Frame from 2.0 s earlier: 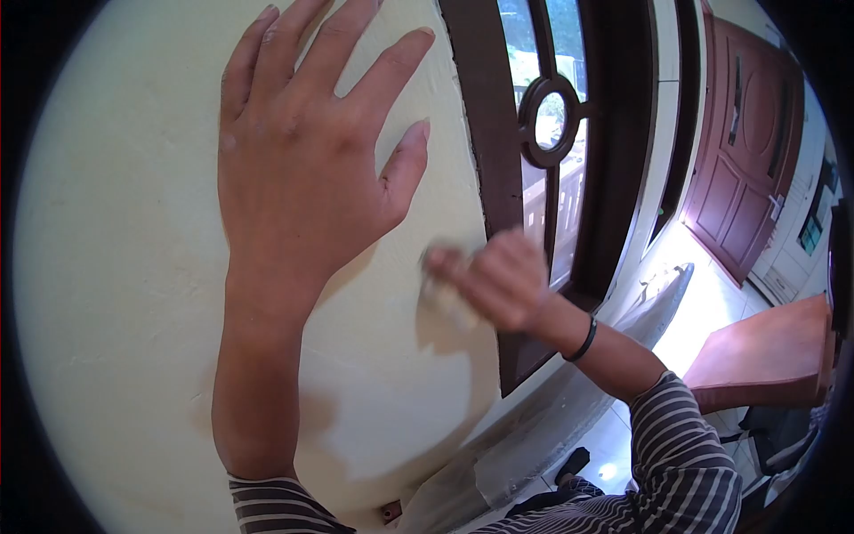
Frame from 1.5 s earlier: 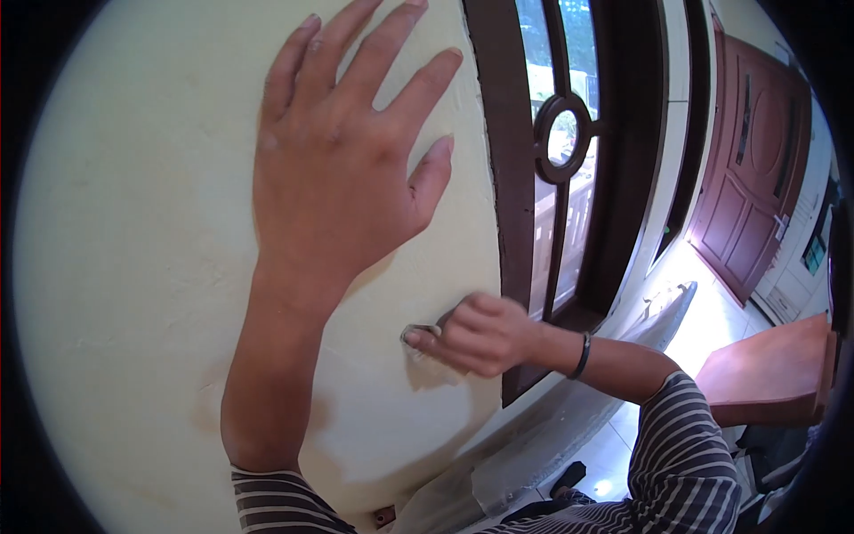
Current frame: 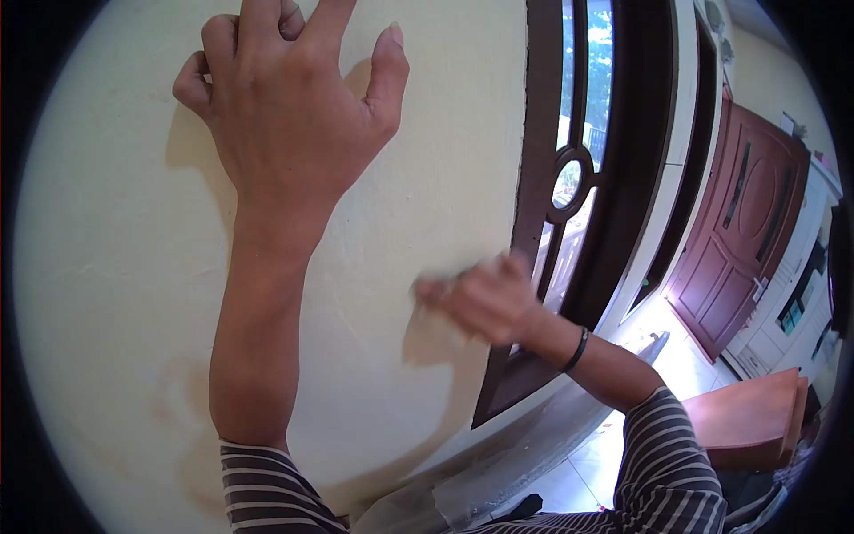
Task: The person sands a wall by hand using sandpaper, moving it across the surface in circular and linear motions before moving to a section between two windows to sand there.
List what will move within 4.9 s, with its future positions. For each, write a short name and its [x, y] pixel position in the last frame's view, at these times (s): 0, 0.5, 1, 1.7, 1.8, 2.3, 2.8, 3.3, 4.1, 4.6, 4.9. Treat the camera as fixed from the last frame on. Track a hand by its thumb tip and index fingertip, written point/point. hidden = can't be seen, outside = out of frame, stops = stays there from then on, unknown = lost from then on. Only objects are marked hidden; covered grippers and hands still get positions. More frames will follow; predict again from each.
folded piece of sandpaper: [440, 296] [437, 332] stops
left hand: [361, 49]/outside [376, 56]/outside [401, 287]/[325, 208] unknown
right hand: [449, 303]/[434, 265] [446, 317]/[423, 300] [448, 323]/[421, 307] [443, 325]/[415, 313] stops

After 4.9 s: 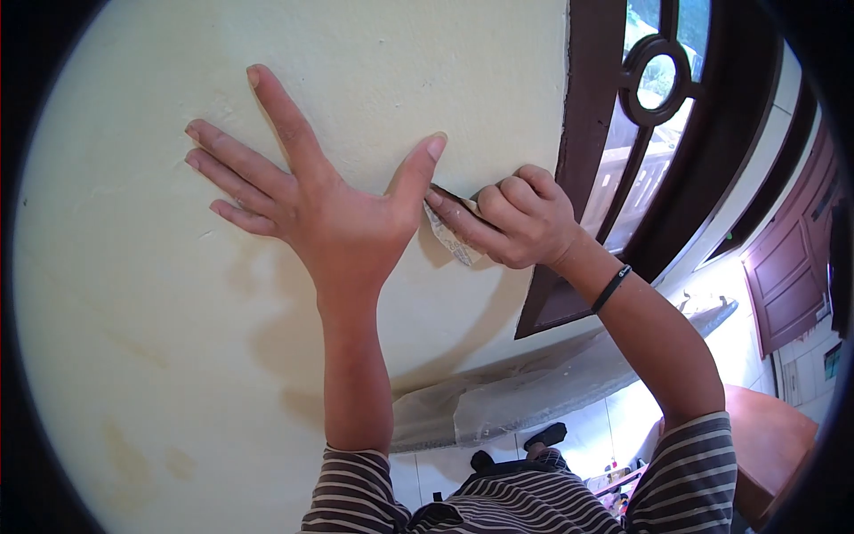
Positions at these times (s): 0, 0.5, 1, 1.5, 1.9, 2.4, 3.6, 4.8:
folded piece of sandpaper: [452, 230] [453, 231] [490, 138] [469, 152] [487, 92] [445, 154] [444, 163] [461, 158]
right hand: [472, 216]/[431, 198] [475, 218]/[432, 197] [507, 139]/[493, 77] [496, 147]/[460, 103] [497, 99]/[468, 29] [481, 153]/[418, 105] [477, 152]/[422, 113] [494, 160]/[424, 120]

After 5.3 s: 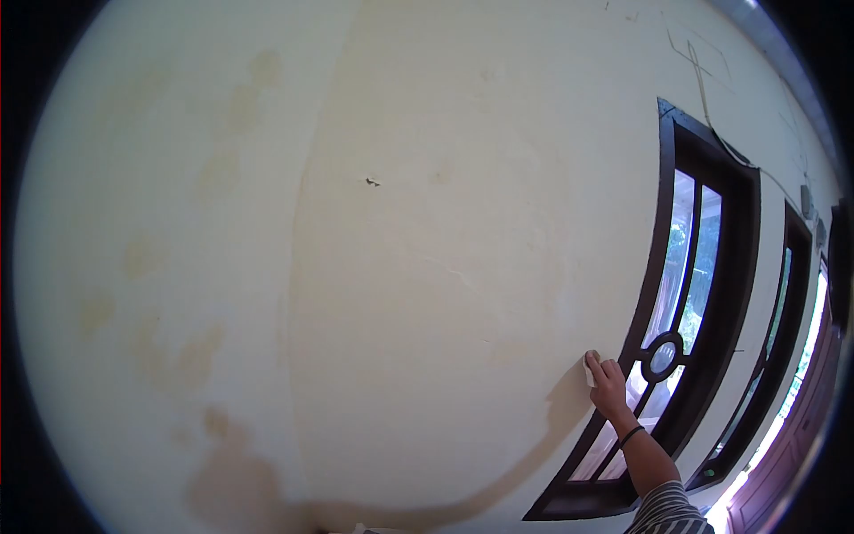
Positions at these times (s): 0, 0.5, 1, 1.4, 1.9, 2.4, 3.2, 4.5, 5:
folded piece of sandpaper: [590, 368] [590, 379] [578, 376] [574, 377] [588, 364] [646, 397] [691, 494] outside hidden
left hand: [360, 482]/[346, 466] [364, 477]/[349, 461] [367, 473]/[352, 459] [370, 474]/[354, 460] [367, 479]/[352, 465] [393, 495]/[374, 480] [507, 496]/[492, 484] outside outside
right hand: [597, 378]/[589, 354] [596, 391]/[590, 365] [581, 389]/[577, 361] [578, 394]/[571, 364] [592, 379]/[585, 350] [642, 410]/[649, 382] [688, 499]/[693, 482] outside unknown

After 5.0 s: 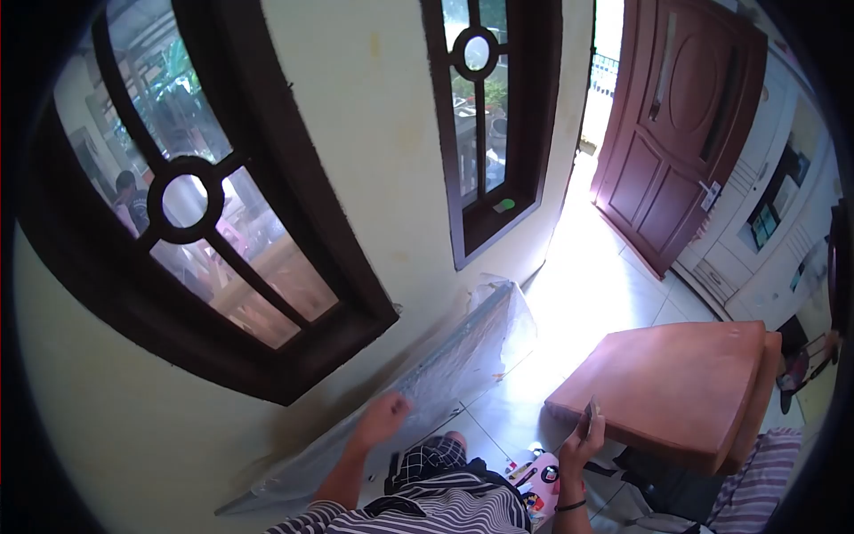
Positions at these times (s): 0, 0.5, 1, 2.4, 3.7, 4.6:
folded piece of sandpaper: [588, 419] [570, 294] [468, 181] [420, 104] [413, 104] [382, 77]
left hand: [409, 406]/[405, 407] [321, 81]/[302, 63] [317, 84]/[309, 74] [311, 86]/[285, 72] stops
right hand: [587, 417]/[594, 397] [569, 291]/[567, 267] [468, 193]/[456, 163] [425, 110]/[412, 92] [420, 101]/[405, 85] [391, 74]/[375, 64]

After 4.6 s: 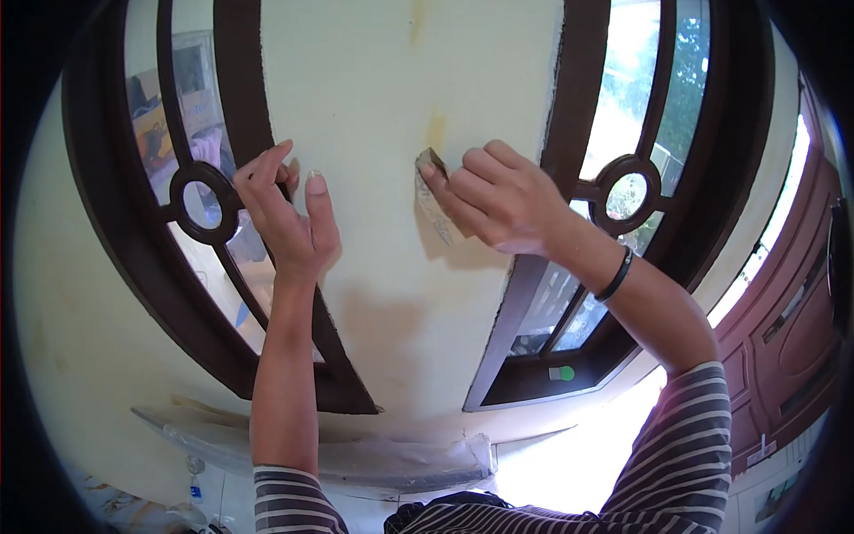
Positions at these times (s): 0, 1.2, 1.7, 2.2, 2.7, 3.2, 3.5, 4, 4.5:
folded piece of sandpaper: [436, 198] [450, 167] [429, 231] stops
left hand: [314, 175]/[285, 141] [316, 176]/[286, 142] [325, 182]/[286, 145] [408, 37]/outside unknown
right hand: [457, 197]/[432, 173] [482, 160]/[446, 124] [454, 231]/[426, 201] stops

